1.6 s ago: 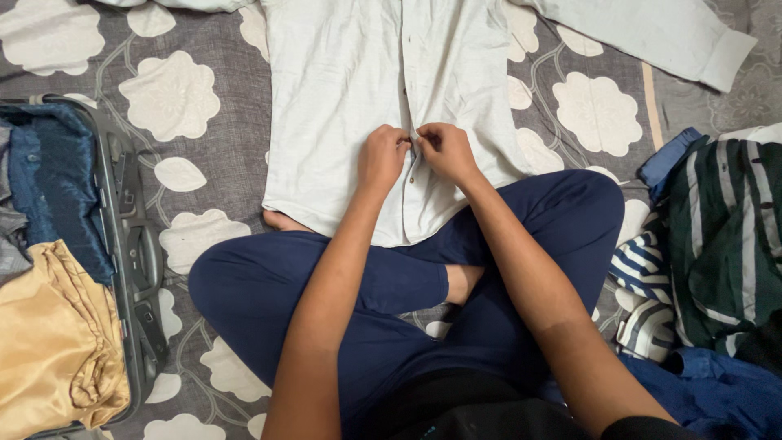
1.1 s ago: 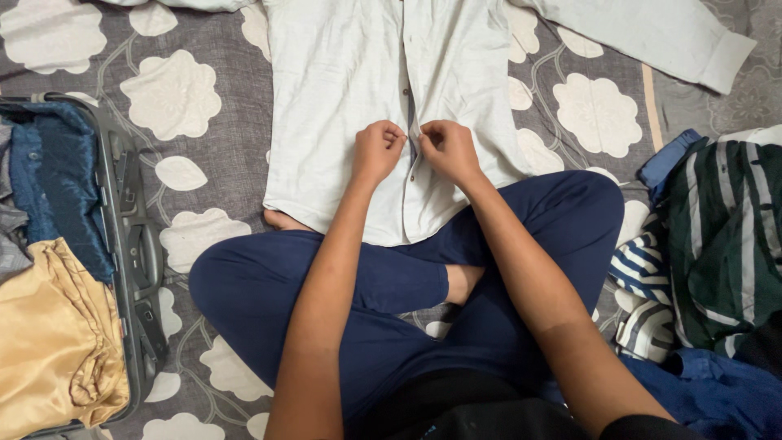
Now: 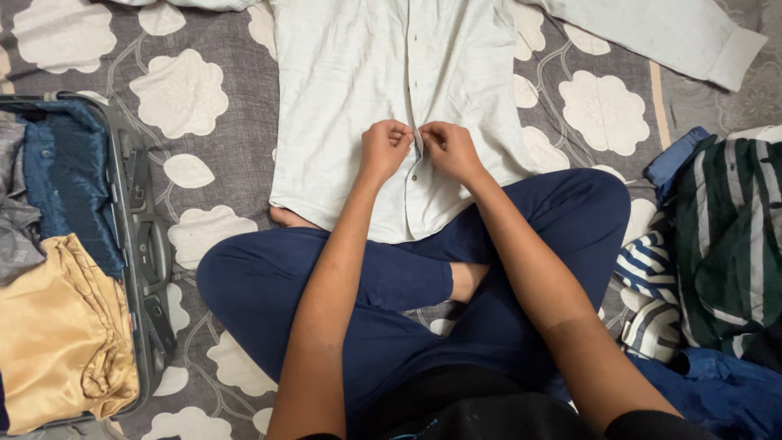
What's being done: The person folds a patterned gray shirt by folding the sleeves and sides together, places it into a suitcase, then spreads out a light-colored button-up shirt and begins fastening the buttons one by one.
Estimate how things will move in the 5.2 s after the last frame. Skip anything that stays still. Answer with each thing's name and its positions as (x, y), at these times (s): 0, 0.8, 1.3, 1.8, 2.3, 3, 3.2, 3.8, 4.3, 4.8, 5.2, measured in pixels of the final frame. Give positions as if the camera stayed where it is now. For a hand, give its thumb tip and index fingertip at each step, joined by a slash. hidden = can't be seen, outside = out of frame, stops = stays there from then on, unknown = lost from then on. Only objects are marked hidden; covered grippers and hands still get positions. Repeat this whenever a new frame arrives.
left hand: (411, 135)/(410, 134) (416, 132)/(411, 134) (413, 129)/(409, 131) (412, 129)/(409, 131) (410, 129)/(408, 129) (410, 128)/(408, 124) stops
right hand: (424, 136)/(423, 132) (417, 140)/(424, 139) (414, 140)/(421, 139) (416, 139)/(422, 141) (415, 138)/(422, 143) (413, 145)/(418, 147) (416, 137)/(421, 143) (419, 132)/(421, 134) stops

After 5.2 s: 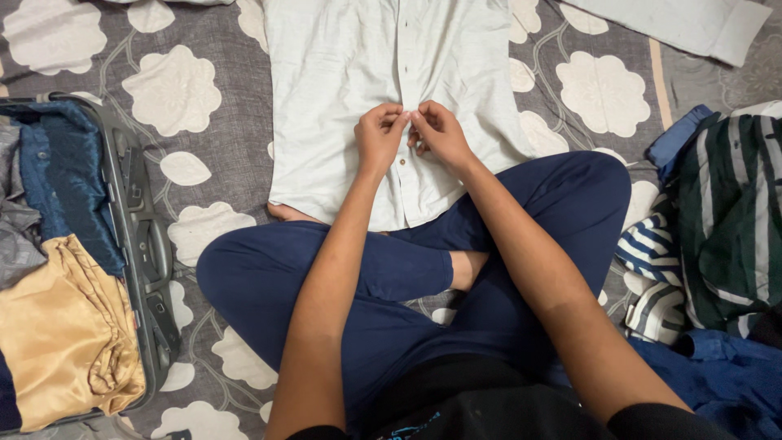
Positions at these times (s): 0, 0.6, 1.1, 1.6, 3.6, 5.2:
left hand: (406, 113)/(402, 111) (402, 113)/(400, 111) (402, 113)/(400, 109) (403, 114)/(401, 110) outside outside

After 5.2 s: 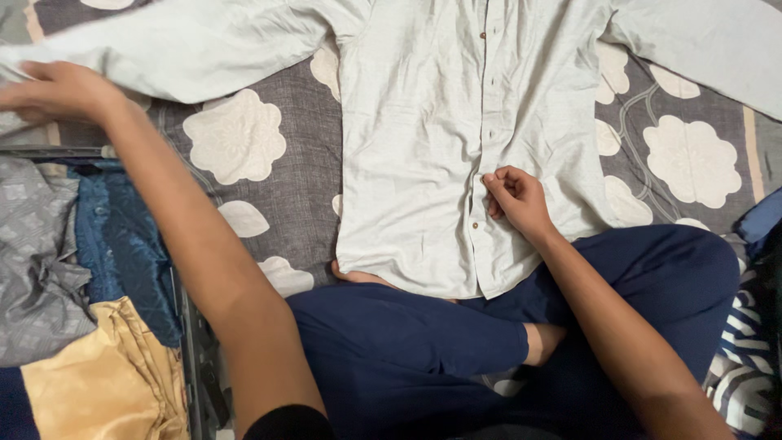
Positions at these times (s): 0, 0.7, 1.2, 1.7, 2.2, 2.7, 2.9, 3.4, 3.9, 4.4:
light-colored button-up shirt: (478, 125) (475, 123) (471, 122) (469, 121) (473, 127) (466, 135) (462, 134) stops
left hand: outside outside (472, 177)/(449, 166) (479, 206)/(466, 205) (479, 221)/(472, 229) (479, 170)/(462, 158) (471, 148)/(465, 136) (473, 149)/(470, 147) (471, 143)/(468, 142) (469, 143)/(467, 141)
right hand: (488, 178)/(487, 188) (482, 179)/(484, 188) (481, 179)/(489, 182) (498, 171)/(505, 170) (476, 157)/(503, 131) (489, 151)/(492, 141) (486, 155)/(492, 148) (490, 152)/(490, 147) (491, 150)/(489, 144) (484, 146)/(491, 143)

